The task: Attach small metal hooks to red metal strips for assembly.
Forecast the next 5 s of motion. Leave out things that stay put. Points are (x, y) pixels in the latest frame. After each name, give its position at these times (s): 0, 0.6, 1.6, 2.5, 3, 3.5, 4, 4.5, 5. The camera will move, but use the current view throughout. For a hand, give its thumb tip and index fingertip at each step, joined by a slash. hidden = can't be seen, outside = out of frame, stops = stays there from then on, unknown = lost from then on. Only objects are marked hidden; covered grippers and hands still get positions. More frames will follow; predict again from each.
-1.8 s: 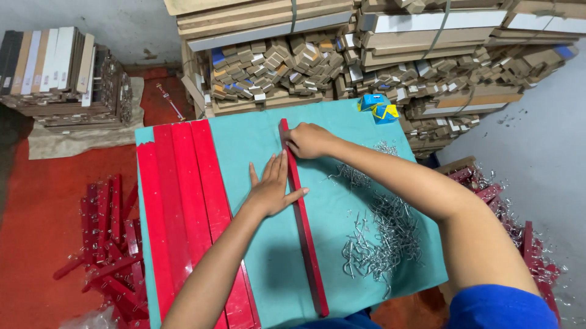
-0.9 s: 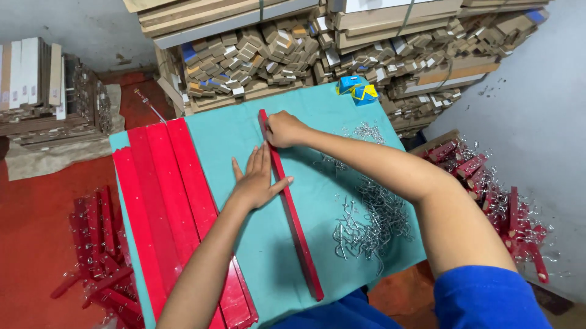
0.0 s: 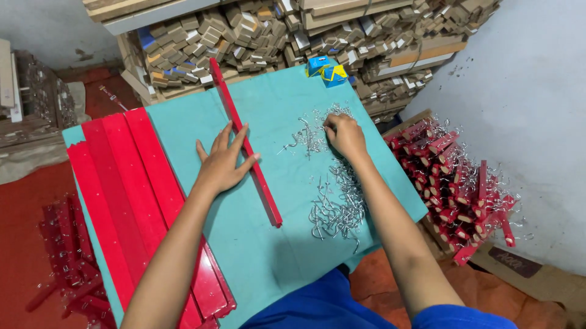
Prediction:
small metal screw eye: hidden (323, 136) (265, 182) (261, 176) (263, 184) (259, 183) stops
left hand: (258, 159)/(247, 126) (269, 204)/(252, 132) (269, 207)/(256, 136) stops
right hand: (326, 130)/(325, 127) (322, 137)/(322, 134) (266, 184)/(269, 182) (266, 194)/(263, 177) (263, 189)/(269, 189) (257, 187)/(266, 190) (258, 189)/(263, 187) (260, 190)/(260, 187) (260, 191)/(259, 186)

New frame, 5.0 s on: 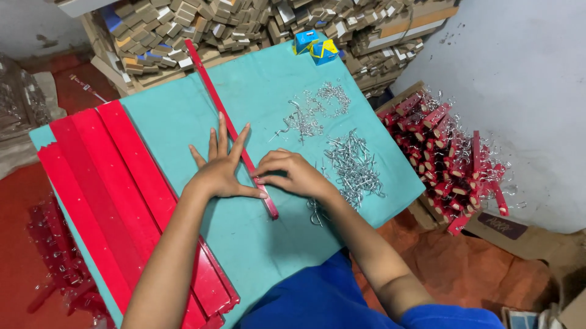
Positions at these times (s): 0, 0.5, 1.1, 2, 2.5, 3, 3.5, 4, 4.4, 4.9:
red strip: (232, 130) (233, 130) (231, 129) (231, 131) (230, 131) (229, 132) (229, 132) (226, 132) (227, 132) (222, 137)
small metal screw eye: (254, 175) (254, 174) (257, 177) (255, 176) (255, 177) (253, 178) (252, 181) (247, 183) (245, 184) hidden
left hand: (263, 199)/(248, 125) (264, 200)/(248, 127) (263, 200)/(248, 126) (263, 200)/(248, 128) (264, 200)/(248, 127) (261, 201)/(247, 128) (262, 203)/(246, 130) (259, 202)/(244, 130) (256, 206)/(241, 130) (246, 207)/(215, 128)
right hand: (257, 182)/(254, 177) (256, 182)/(252, 173) (256, 180)/(259, 178) (258, 181)/(252, 169) (255, 182)/(259, 177) (251, 182)/(261, 184) (250, 184)/(256, 181) (249, 186)/(245, 183) (245, 191)/(245, 183) (350, 174)/(361, 164)

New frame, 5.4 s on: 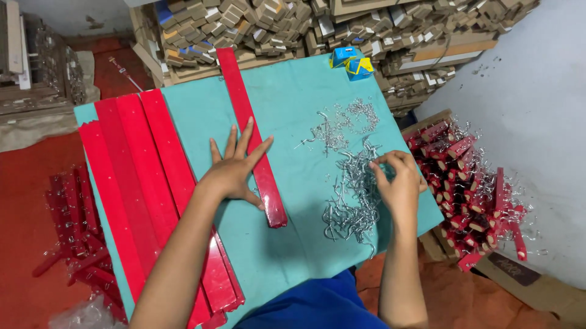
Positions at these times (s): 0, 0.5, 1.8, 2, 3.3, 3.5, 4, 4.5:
red strip: (252, 137) (252, 137) (249, 136) (249, 136) (249, 136) (249, 136) (251, 138) (258, 165)
small metal screw eye: hidden hidden hidden hidden (256, 192) (256, 192) (259, 207) (262, 222)
metal wire hook: hidden hidden (286, 151) (285, 148) (278, 166) (276, 167) (261, 163) (272, 192)
metal wire hook: hidden hidden hidden hidden (245, 118) (245, 118) (241, 115) (252, 128)
left hand: (263, 212)/(270, 137) (268, 208)/(270, 137) (284, 161)/(289, 156) (284, 154)/(289, 150) (244, 126)/(247, 124) (245, 125)/(247, 123) (240, 124)/(241, 123) (248, 128)/(253, 123)
right hand: (370, 165)/(375, 165) (363, 149)/(363, 147) (289, 154)/(289, 145) (288, 152)/(289, 144) (281, 167)/(279, 165) (280, 169)/(278, 166) (268, 165)/(264, 168) (274, 212)/(275, 198)

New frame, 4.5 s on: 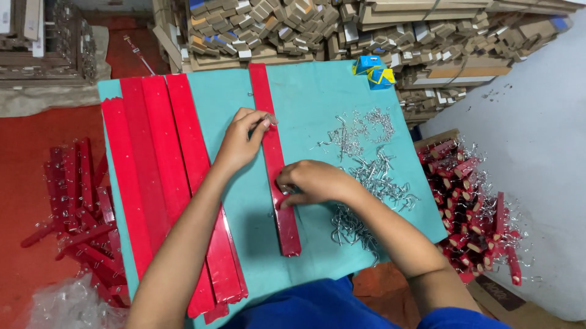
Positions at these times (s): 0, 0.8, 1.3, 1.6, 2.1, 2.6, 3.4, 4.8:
red strip: (274, 159) (276, 163) (276, 164) (276, 164) (275, 163) (275, 166) (286, 186) (284, 184)
small metal screw eye: (270, 216) (274, 221) (274, 222) (274, 222) (272, 222) (272, 223) (283, 247) (282, 247)
metal wire hook: (283, 187) (292, 195) (291, 196) (292, 196) (290, 197) (290, 197) (302, 221) (302, 222)
metal wire hook: (271, 122) (289, 145) (285, 147) (281, 150) (272, 148) (281, 155) (296, 176) (295, 177)
metal wire hook: hidden hidden hidden hidden hidden (378, 155) (298, 138) (284, 131)
left hand: (267, 121)/(272, 117) (277, 150)/(276, 113) (268, 153)/(267, 122) (263, 150)/(264, 121) (266, 145)/(263, 118) (270, 156)/(273, 126) (279, 181)/(276, 128) (276, 183)/(270, 123)
right hand: (283, 207)/(285, 193) (291, 149)/(295, 142) (287, 150)/(288, 150) (286, 154)/(285, 155) (278, 168)/(272, 151) (376, 158)/(382, 157) (301, 139)/(297, 131) (296, 134)/(301, 117)

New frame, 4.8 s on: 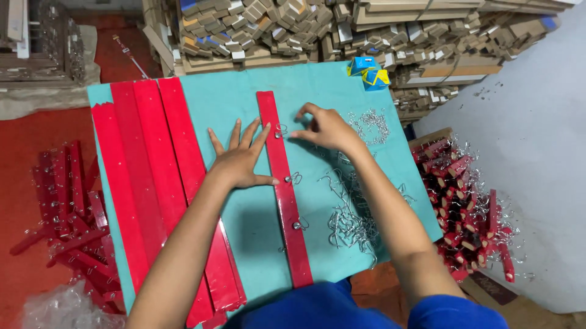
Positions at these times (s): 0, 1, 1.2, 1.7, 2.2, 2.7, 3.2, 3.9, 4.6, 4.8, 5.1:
red strip: (282, 186) (285, 191) (283, 191) (283, 190) (284, 193) (281, 170) (280, 167) (280, 166) (268, 139) (270, 141) (273, 138)
small metal screw eye: (281, 249) (281, 251) (280, 251) (280, 250) (281, 252) (279, 227) (279, 224) (276, 223) (255, 190) stops
metal wire hook: (300, 224) (301, 225) (300, 226) (300, 226) (300, 227) (297, 202) (298, 198) (295, 197) (274, 167) (278, 167) (283, 165)
metal wire hook: (293, 178) (293, 180) (292, 181) (292, 180) (293, 181) (289, 157) (290, 155) (288, 153) (277, 121) (280, 122) (283, 121)
metal wire hook: (281, 133) (281, 132) (280, 133) (281, 133) (281, 134) (275, 113) (278, 111) (277, 109) (272, 81) stops
metal wire hook: hidden (278, 90) (279, 90) (272, 93) (272, 95) (266, 79) (268, 76) (270, 77) (269, 51) stops
metal wire hook: hidden hidden hidden hidden hidden hidden hidden hidden (362, 153) (360, 156) (330, 173)
left hand: (274, 185)/(267, 125) (279, 186)/(275, 133) (279, 187)/(275, 133) (279, 187)/(274, 132) (280, 191)/(270, 129) (285, 167)/(261, 110) (282, 166)/(280, 133) (291, 175)/(289, 148) (266, 138)/(267, 110) (272, 183)/(272, 127) (273, 208)/(281, 137)
right hand: (293, 136)/(298, 118) (272, 98)/(272, 89) (276, 97)/(275, 90) (270, 100)/(270, 95) (271, 103)/(271, 98) (277, 74)/(284, 48) (355, 151)/(360, 144) (377, 144)/(373, 139) (361, 157)/(363, 152) (352, 158)/(361, 157) (333, 175)/(345, 143)

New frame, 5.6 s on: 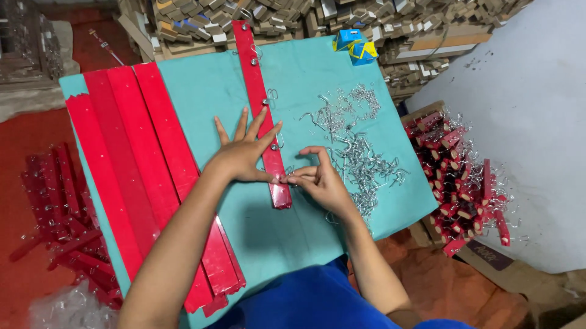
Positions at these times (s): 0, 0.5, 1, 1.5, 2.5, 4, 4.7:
metal wire hook: (277, 144) (279, 142) (277, 143) (277, 144) (278, 143) (278, 143) (256, 129)
metal wire hook: (255, 57) (256, 57) (256, 57) (256, 57) (260, 56) (268, 53) (282, 53)
metal wire hook: (245, 23) (246, 24) (245, 25) (247, 25) (251, 21) (266, 18) (292, 27)
metal wire hook: (287, 175) (286, 172) (289, 193) (295, 190) (282, 193) (283, 193) hidden
left hand: (275, 185)/(280, 123) (275, 154)/(278, 148) (276, 152)/(277, 147) (269, 155)/(273, 141) (268, 160)/(273, 142) (278, 156)/(255, 110) (267, 129)/(252, 121)
right hand: (290, 181)/(299, 151) (287, 176)/(289, 164) (293, 191)/(288, 185) (301, 187)/(298, 184) (286, 191)/(287, 195) (272, 202)/(291, 185) (265, 187)/(261, 190)

